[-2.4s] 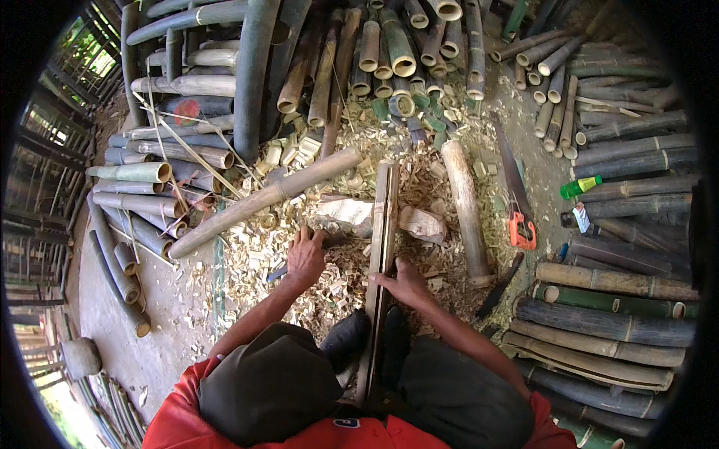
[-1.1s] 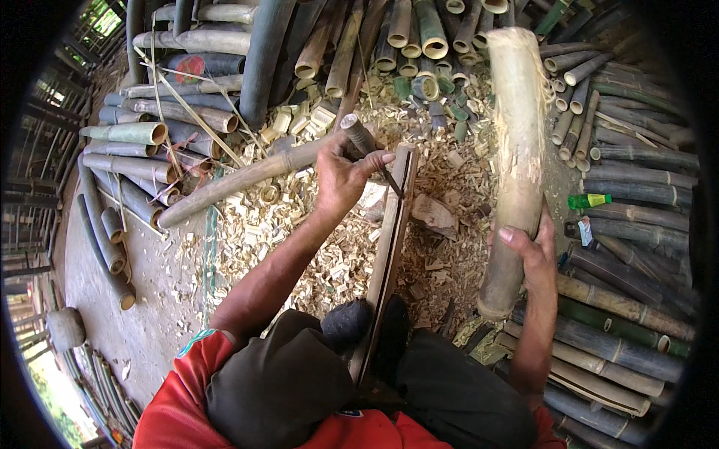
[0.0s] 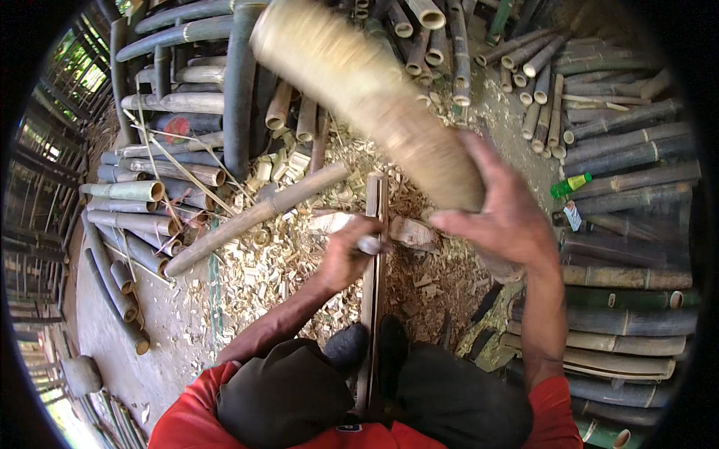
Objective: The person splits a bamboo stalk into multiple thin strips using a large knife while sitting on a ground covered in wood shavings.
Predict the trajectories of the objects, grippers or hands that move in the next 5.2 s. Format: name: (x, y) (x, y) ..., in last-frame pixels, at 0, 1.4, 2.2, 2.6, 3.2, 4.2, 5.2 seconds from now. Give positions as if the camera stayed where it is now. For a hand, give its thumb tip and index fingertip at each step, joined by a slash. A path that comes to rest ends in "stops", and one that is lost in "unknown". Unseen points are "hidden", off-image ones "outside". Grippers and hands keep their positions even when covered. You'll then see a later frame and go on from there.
thick pale bamboo mallet: (399, 135) (392, 151) (408, 135) (449, 174) (478, 246) stops
metal chisel: (372, 246) (356, 179) (367, 177) (371, 268) (401, 277) (249, 279) (249, 279)
curved knife with wooden handle: (480, 345) (480, 345) (480, 345) (480, 345) hidden (507, 347) (394, 266)
left hand: (378, 237)/(377, 222) (376, 181)/(365, 166) (377, 180)/(365, 177) (377, 275)/(387, 259) (386, 283)/(392, 269) (358, 272)/(348, 265) (379, 284)/(368, 278)
right hand: (436, 218)/(443, 141) (439, 209)/(446, 148) (426, 196)/(439, 138) (446, 207)/(462, 175) (459, 260)/(483, 248) (491, 343)/(505, 338) (400, 258)/(392, 253)

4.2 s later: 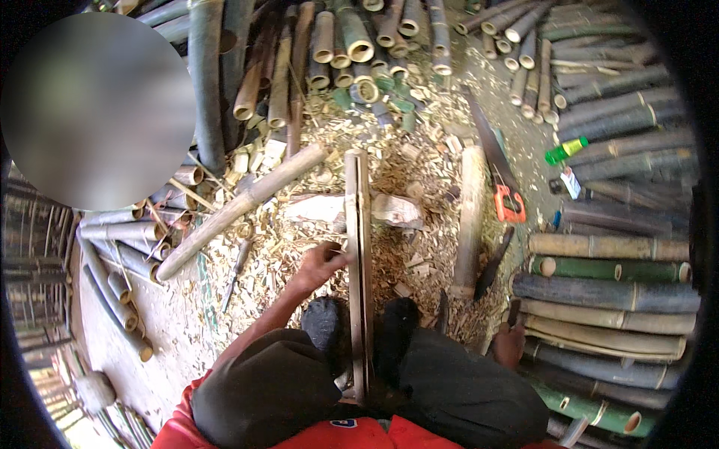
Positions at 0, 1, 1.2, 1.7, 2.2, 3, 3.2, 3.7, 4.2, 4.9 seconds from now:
curved knife with wooden handle: (511, 328) (386, 250) (380, 234) (385, 206) (390, 253) (375, 245) (379, 240) (382, 201) (391, 245) (392, 216)
left hand: (347, 257)/(338, 250) (371, 268)/(359, 262) (371, 269)/(361, 262) (373, 265)/(359, 260) (374, 264)/(363, 255) (372, 262)/(358, 257) (377, 262)/(358, 258) (377, 261)/(357, 255) (371, 263)/(361, 252) (367, 264)/(368, 252)
right hand: (495, 322)/(510, 317) (388, 239)/(380, 234) (382, 219)/(375, 220) (383, 191)/(381, 193) (382, 257)/(386, 221) (368, 248)/(380, 218) (371, 242)/(384, 212) (375, 194)/(384, 179) (395, 232)/(385, 224) (387, 209)/(384, 205)

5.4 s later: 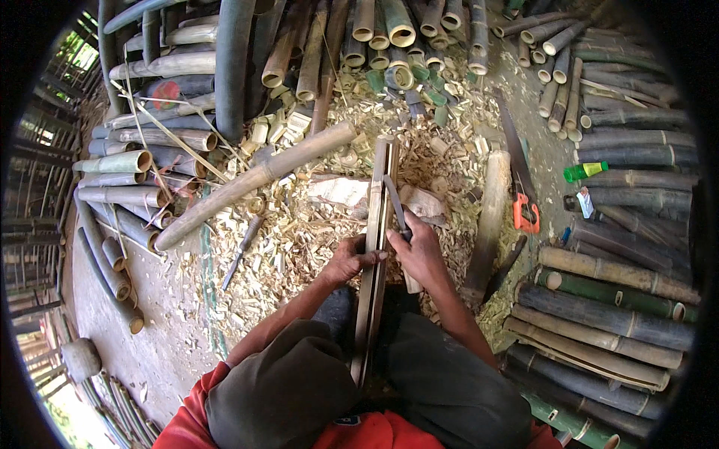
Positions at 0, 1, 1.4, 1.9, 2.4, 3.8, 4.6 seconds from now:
curved knife with wooden handle: (403, 231) (404, 216) (420, 218) (411, 263) (405, 268) (410, 237) (411, 190)
left hand: (386, 257)/(383, 242) (388, 256)/(368, 249) (384, 244)/(380, 228) (382, 283)/(368, 263) (385, 294)/(361, 266) (388, 292)/(362, 254) (385, 293)/(360, 252)
right hand: (391, 231)/(400, 214) (397, 200)/(393, 196) (411, 220)/(409, 202) (402, 266)/(402, 258) (400, 277)/(408, 236) (397, 234)/(401, 213) (404, 179)/(409, 166)

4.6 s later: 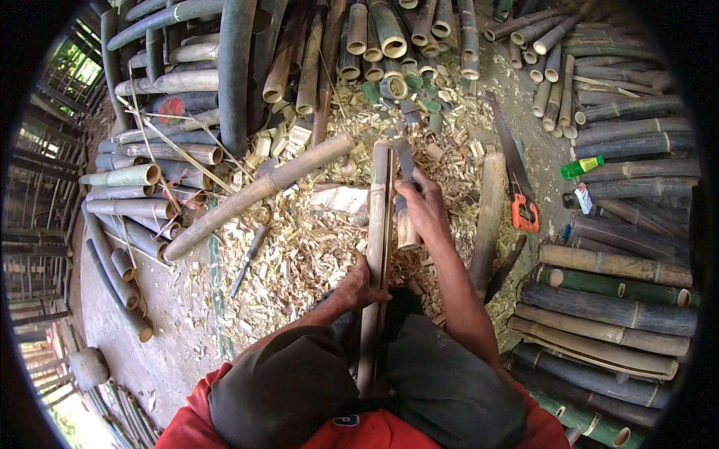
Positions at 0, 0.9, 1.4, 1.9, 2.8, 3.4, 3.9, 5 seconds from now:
slotted bamboo stalk: (377, 265) (378, 269) (373, 268) (378, 266) (418, 186) (382, 206) (380, 193) (379, 185)
curved knife with wooden handle: (406, 195) (403, 253) (408, 218) (413, 256) (519, 279) (441, 281) (421, 294) (408, 310)
left hand: (386, 297)/(360, 258) (386, 304)/(371, 272) (382, 304)/(363, 274) (393, 296)/(373, 269) (421, 203)/(436, 192) (363, 225)/(348, 196) (385, 296)/(369, 281) (389, 289)/(374, 274)
right hand: (398, 185)/(403, 173) (394, 251)/(403, 234) (391, 209)/(393, 209) (406, 252)/(402, 245) (522, 269)/(512, 265) (443, 271)/(435, 260) (420, 283)/(412, 273) (407, 299)/(397, 290)

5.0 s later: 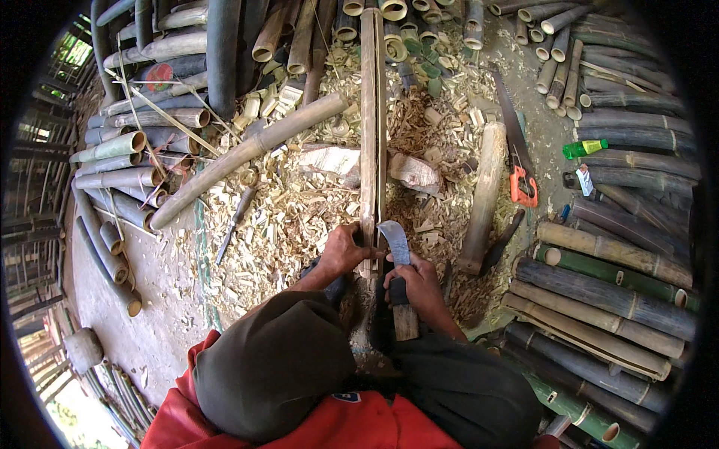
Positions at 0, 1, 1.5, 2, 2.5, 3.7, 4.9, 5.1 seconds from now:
slotted bamboo stalk: (373, 146) (368, 140) (373, 140) (372, 140) (375, 139) (375, 163) (370, 147) (373, 149)
curved knife with wooden handle: (400, 278) (396, 261) (400, 246) (398, 273) (397, 225) (406, 100) (398, 267) (396, 257)
left hand: (381, 255)/(366, 239) (377, 254)/(363, 238) (377, 255)/(364, 238) (378, 255)/(362, 240) (377, 255)/(364, 240) (372, 287)/(353, 267) (375, 262)/(362, 235) (377, 267)/(359, 245)
right hand: (399, 266)/(389, 256) (398, 241)/(387, 233) (403, 233)/(391, 223) (402, 261)/(389, 257) (397, 212)/(390, 213) (403, 80)/(395, 83) (391, 273)/(394, 251) (392, 260)/(400, 225)

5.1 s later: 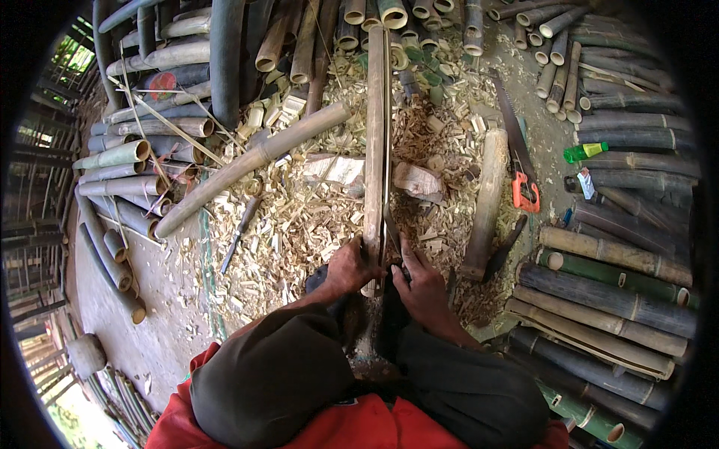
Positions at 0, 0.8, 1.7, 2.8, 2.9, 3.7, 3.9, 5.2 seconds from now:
slotted bamboo stalk: (379, 159) (379, 192) stops
curved knife with wooden handle: (402, 266) (392, 239) (386, 204) (397, 112) (402, 167) (397, 235) (394, 204) (409, 214)
left hand: (383, 276)/(365, 254) (383, 248)/(370, 239) (376, 242)/(368, 240) (380, 251)/(371, 236) (375, 253)/(373, 237) (382, 255)/(372, 243) (383, 257)/(371, 246) (385, 254)/(370, 234)
right hand: (398, 269)/(407, 235) (387, 256)/(398, 211) (373, 209)/(392, 183) (387, 99)/(388, 96) (394, 154)/(389, 143) (387, 233)/(393, 220) (385, 201)/(392, 188) (400, 205)/(400, 194)

